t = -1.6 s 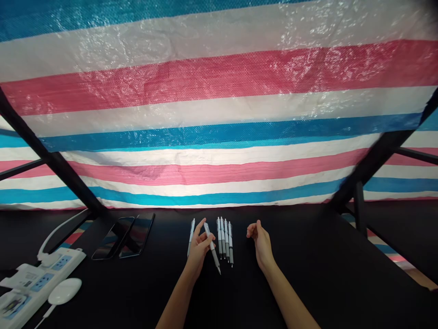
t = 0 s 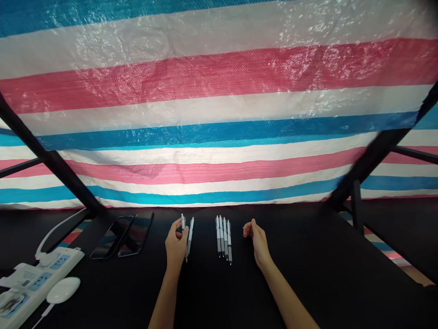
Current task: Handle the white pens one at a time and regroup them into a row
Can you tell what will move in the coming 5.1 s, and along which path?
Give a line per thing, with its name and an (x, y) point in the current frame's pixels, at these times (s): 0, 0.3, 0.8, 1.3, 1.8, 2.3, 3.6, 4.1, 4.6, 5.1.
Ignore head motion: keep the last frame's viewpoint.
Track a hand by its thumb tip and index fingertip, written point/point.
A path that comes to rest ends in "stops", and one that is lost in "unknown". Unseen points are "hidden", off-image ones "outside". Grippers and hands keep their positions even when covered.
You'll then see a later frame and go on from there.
white pen with grey grip: (183, 230) (188, 234) (188, 236) (190, 235) (194, 237) (196, 230) stops
white pen with grey grip: (190, 238) (190, 238) (192, 235) (194, 234) (198, 235) (199, 230) stops
white pen with grey grip: (229, 241) (229, 241) (229, 241) (230, 241) (235, 239) (239, 233) (217, 234) stops
left hand: (187, 226)/(183, 219) (189, 230)/(188, 221) (190, 230)/(190, 225) (192, 232)/(194, 225) (197, 230)/(198, 226) (225, 246)/(228, 240) (211, 230)/(210, 229) (210, 230)/(210, 230) stops
right hand: (253, 217)/(244, 230) (252, 218)/(244, 232) (242, 223)/(238, 236) (230, 240)/(228, 242) (236, 237)/(233, 240) (237, 232)/(234, 230) (233, 232)/(229, 242) (233, 231)/(228, 235) (232, 235)/(226, 234) (232, 238)/(224, 236)

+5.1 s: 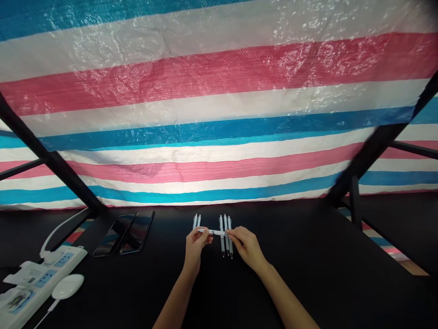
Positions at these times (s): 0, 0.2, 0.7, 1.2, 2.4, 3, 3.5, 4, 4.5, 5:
white pen with grey grip: (216, 232) (216, 232) (216, 231) (220, 232) (232, 238) (234, 242) (215, 231) stops
left hand: (209, 228)/(208, 230) (208, 226)/(207, 228) (209, 228)/(208, 227) (213, 230)/(213, 228) (224, 242)/(226, 238) (226, 238)/(227, 254) (206, 225)/(209, 230) (207, 225)/(209, 233) (207, 225)/(209, 230) (203, 224)/(207, 229)
right hand: (230, 235)/(222, 233) (229, 232)/(223, 230) (227, 231)/(228, 242) (235, 224)/(239, 242) (259, 214)/(255, 227) (261, 213)/(259, 228) (230, 231)/(229, 233) (230, 230)/(225, 227) (227, 235)/(224, 222) (231, 232)/(229, 223)

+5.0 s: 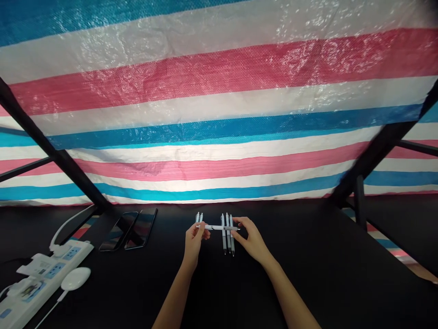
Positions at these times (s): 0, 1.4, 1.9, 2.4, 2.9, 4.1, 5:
left hand: (206, 222)/(209, 227) (198, 219)/(200, 233) (194, 218)/(196, 230) (195, 219)/(199, 231) (208, 223)/(211, 227) (208, 223)/(212, 227) (204, 222)/(208, 226)
right hand: (233, 230)/(231, 221) (234, 229)/(233, 229) (240, 226)/(237, 224) (238, 227)/(236, 226) (234, 229)/(231, 229) (235, 226)/(233, 232) (235, 228)/(235, 230)

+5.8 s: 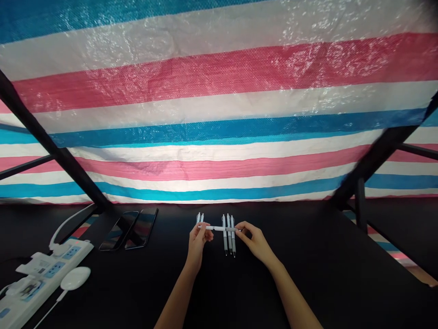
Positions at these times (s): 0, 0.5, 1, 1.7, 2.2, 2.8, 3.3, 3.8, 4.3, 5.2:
white pen with grey grip: (220, 228) (220, 230) (220, 230) (218, 231) (217, 241) (214, 244) (213, 247) (213, 246) (211, 247) (194, 230)
left hand: (207, 222)/(211, 226) (208, 222)/(208, 223) (208, 222)/(208, 223) (208, 223)/(208, 219) (213, 226)/(205, 211) (212, 225)/(204, 211) (212, 226)/(209, 212) (210, 224)/(208, 212) (210, 225)/(206, 212) (194, 227)/(194, 218)
right hand: (236, 230)/(235, 231) (235, 232)/(233, 230) (235, 231)/(234, 232) (232, 233)/(235, 248) (237, 227)/(236, 236) (243, 222)/(238, 231) (244, 221)/(239, 231) (244, 221)/(239, 231) (242, 222)/(238, 231) (234, 233)/(235, 240)

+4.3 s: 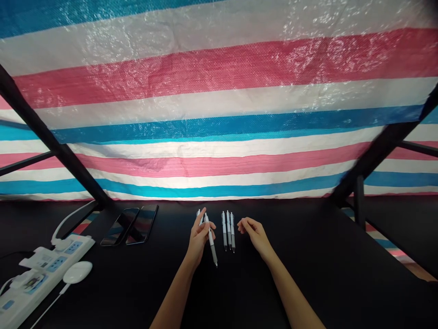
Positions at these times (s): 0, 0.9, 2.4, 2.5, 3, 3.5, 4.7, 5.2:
white pen with grey grip: (211, 239) (194, 224) (196, 219) stops
white pen with grey grip: (233, 232) (233, 232) (225, 230) (224, 230) (222, 229) (220, 226) stops
left hand: (209, 220)/(206, 208) (194, 224)/(194, 215) (214, 227)/(215, 225) (214, 228)/(215, 228) (209, 222)/(211, 229) (204, 220)/(207, 225) (204, 220)/(207, 224) (204, 220)/(205, 229)
right hand: (242, 218)/(238, 227) (233, 228)/(234, 236) (233, 229)/(227, 235) (232, 230)/(226, 235) (228, 233)/(224, 222) (232, 232)/(232, 224) (237, 223)/(234, 233) (235, 226)/(234, 227)

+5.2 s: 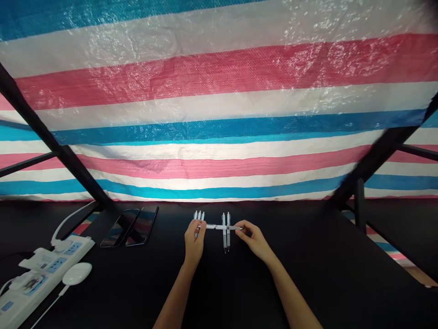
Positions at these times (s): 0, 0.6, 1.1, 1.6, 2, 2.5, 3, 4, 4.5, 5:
white pen with grey grip: (221, 228) (215, 222) (212, 225) (213, 225) (219, 225) stops
left hand: (205, 222)/(206, 231) (193, 217)/(196, 231) (192, 218)/(194, 228) (193, 218)/(191, 231) (198, 218)/(197, 232) (203, 220)/(205, 231) (204, 220)/(206, 232) (200, 218)/(203, 228) stops
right hand: (236, 228)/(234, 229) (241, 224)/(239, 222) (244, 223)/(241, 220) (243, 224)/(240, 221) (239, 227)/(236, 224) (237, 228)/(235, 226) (237, 227)/(236, 234) (234, 232)/(235, 236) (236, 228)/(237, 239) (236, 228)/(235, 236)

